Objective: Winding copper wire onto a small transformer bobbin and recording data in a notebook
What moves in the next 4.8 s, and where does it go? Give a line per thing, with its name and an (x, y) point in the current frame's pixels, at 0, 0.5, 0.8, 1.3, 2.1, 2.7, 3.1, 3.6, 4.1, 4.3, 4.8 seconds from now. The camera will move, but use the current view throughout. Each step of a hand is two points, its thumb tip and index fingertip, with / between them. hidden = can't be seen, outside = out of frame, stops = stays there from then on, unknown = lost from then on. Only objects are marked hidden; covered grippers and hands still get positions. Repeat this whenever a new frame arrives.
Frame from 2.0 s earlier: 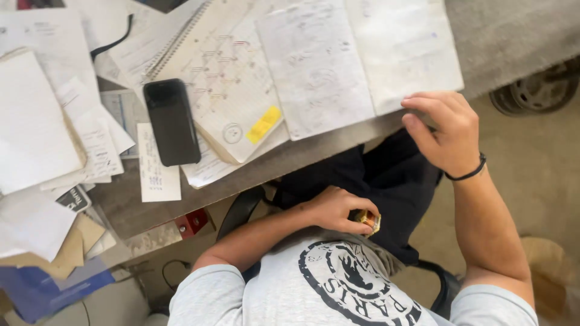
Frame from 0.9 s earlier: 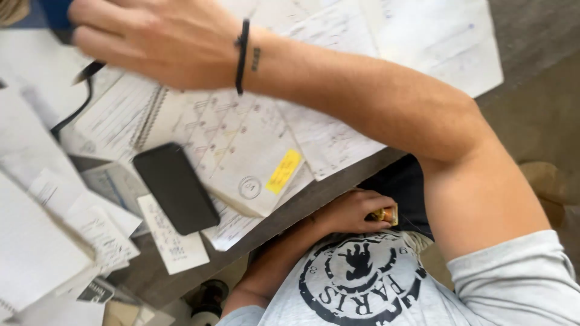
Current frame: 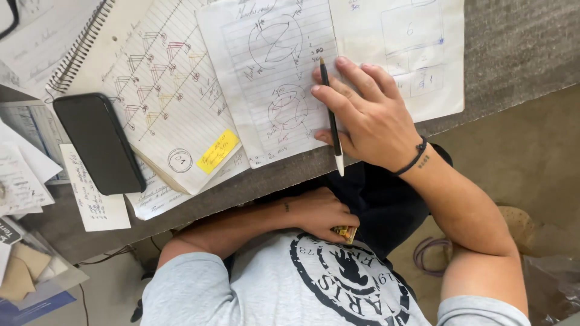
yellow transformer bobbin with copper winding: (344, 234) (341, 232) (339, 230) (340, 232) (396, 194) (405, 182) (405, 176) stops
black pen with white cap: (332, 116) (365, 74) (494, 60) (496, 102) (504, 75) (486, 80) (473, 96) stops
small open notebook with circle diagrams: (335, 63) (383, 30) (378, 47) stops
left hand: (346, 239)/(349, 224) (341, 241)/(349, 228) (340, 239)/(349, 226) (340, 240)/(348, 230) (405, 203)/(408, 181) (401, 187)/(397, 165) (395, 164)/(392, 164) stops
right hand: (315, 133)/(320, 91) (344, 91)/(363, 37) (444, 68)/(425, 69) (420, 80)/(427, 81) (424, 70)/(430, 77) (395, 81)/(417, 83) (391, 87)/(412, 93) (391, 84)/(412, 92) stops

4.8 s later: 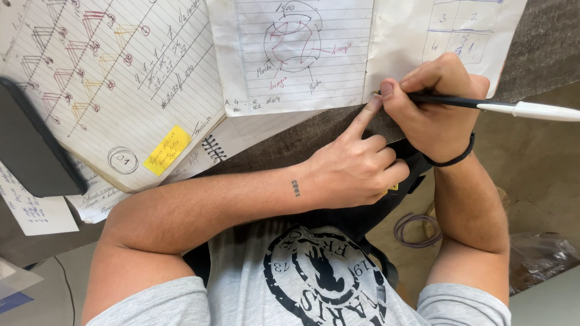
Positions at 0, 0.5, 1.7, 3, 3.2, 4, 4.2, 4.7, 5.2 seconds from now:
yellow transformer bobbin with copper winding: (393, 187) (393, 186) (394, 184) (393, 183) (394, 184) (410, 236) (395, 266) (328, 295) outside
black pen with white cap: (478, 104) (480, 103) (483, 101) (480, 99) (483, 99) (424, 96) hidden hidden hidden
left hand: (384, 170)/(379, 171) (382, 167)/(378, 172) (383, 164)/(378, 170) (385, 161)/(378, 170) (387, 162)/(379, 170) (413, 243)/(421, 229) (395, 267)/(416, 260) (322, 304)/(348, 282) outside

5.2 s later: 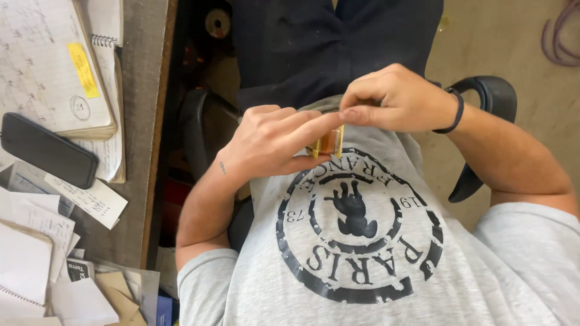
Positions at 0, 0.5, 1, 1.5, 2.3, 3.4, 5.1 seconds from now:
yellow transformer bobbin with copper winding: (327, 141) (320, 142) (330, 147) (290, 132) (300, 120) (306, 146) (303, 143)
left hand: (332, 147)/(338, 114) (327, 147)/(329, 112) (334, 154)/(337, 117) (306, 139)/(290, 89) (304, 130)/(295, 80) (310, 153)/(317, 110) (307, 150)/(314, 108)
right hand: (345, 121)/(342, 117) (418, 59)/(412, 47) (355, 145)/(361, 135) (376, 100)/(384, 98) (365, 126)/(375, 121) unknown

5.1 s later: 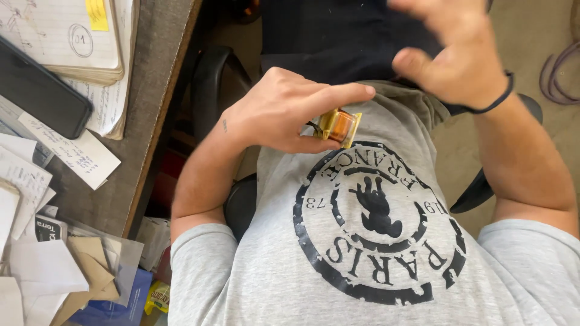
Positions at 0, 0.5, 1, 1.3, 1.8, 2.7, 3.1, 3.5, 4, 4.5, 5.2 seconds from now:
yellow transformer bobbin with copper winding: (340, 127) (322, 94) (355, 126) (339, 76) (318, 80) (359, 134) (334, 74) (347, 114) (334, 82) (348, 117) (344, 124)
thin copper wire strand: hidden hidden hidden hidden (382, 68) (424, 78) (445, 83) hidden hidden hidden (435, 70)
left hand: (339, 135)/(365, 90) (326, 114)/(326, 38) (354, 143)/(377, 98) (349, 96)/(338, 27) (334, 98)/(301, 46) (359, 115)/(388, 100) (341, 99)/(333, 40) (347, 121)/(370, 85) (340, 106)/(334, 34) (351, 124)/(370, 85) (345, 131)/(363, 91)
right hand: (395, 55)/(396, 5) (383, 133)/(396, 131) (375, 105)/(391, 111) (370, 137)/(393, 143) (415, 39)/(432, 58) (406, 95)/(384, 70) (374, 141)/(398, 145) (413, 67)/(408, 12) (385, 133)/(396, 135) (385, 91)/(372, 47) (447, 39)/(457, 18)

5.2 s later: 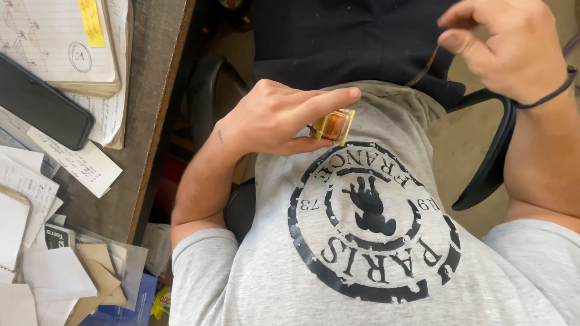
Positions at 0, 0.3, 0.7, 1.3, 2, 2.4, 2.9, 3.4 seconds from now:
yellow transformer bobbin with copper winding: (333, 126) (343, 130) (318, 109) (335, 115) (341, 134) (329, 97) (338, 135) (314, 122)
thin copper wire strand: (426, 67) hidden hidden hidden hidden hidden hidden (385, 55)
left hand: (336, 132)/(348, 93) (344, 139)/(361, 100) (324, 127)/(320, 64) (338, 136)/(351, 82) (336, 140)/(360, 105) (333, 121)/(331, 57) (338, 142)/(358, 101) (318, 134)/(322, 72)
right hand: (435, 36)/(444, 15) (374, 109)/(366, 105) (394, 116)/(405, 117) (382, 105)/(392, 105) (382, 125)/(361, 81) (388, 152)/(391, 151) (370, 117)/(363, 101) (410, 37)/(410, 49)

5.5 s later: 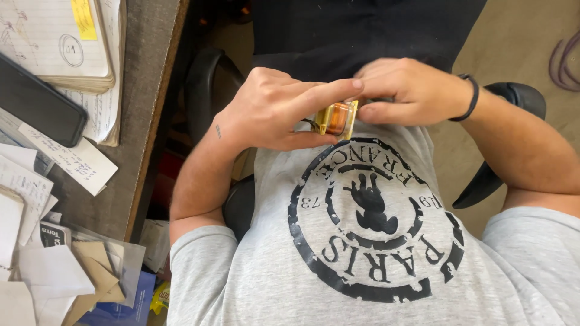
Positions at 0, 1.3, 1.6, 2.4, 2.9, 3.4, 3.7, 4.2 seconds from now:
yellow transformer bobbin with copper winding: (337, 119) (304, 87) (331, 114) (321, 110) (315, 77) (330, 113) (325, 88) (324, 111)
left hand: (339, 134)/(350, 83) (314, 103)/(308, 48) (336, 131)/(346, 79) (326, 122)/(337, 75) (323, 105)/(306, 23) (334, 127)/(343, 75) (329, 116)/(328, 37) (329, 128)/(335, 78)
right hand: (364, 104)/(355, 98) (433, 12)/(437, 28) (369, 92)/(347, 65) (416, 41)/(428, 12) (379, 165)/(393, 163) (386, 77)/(375, 48) (371, 158)/(376, 156) (381, 76)/(346, 45)

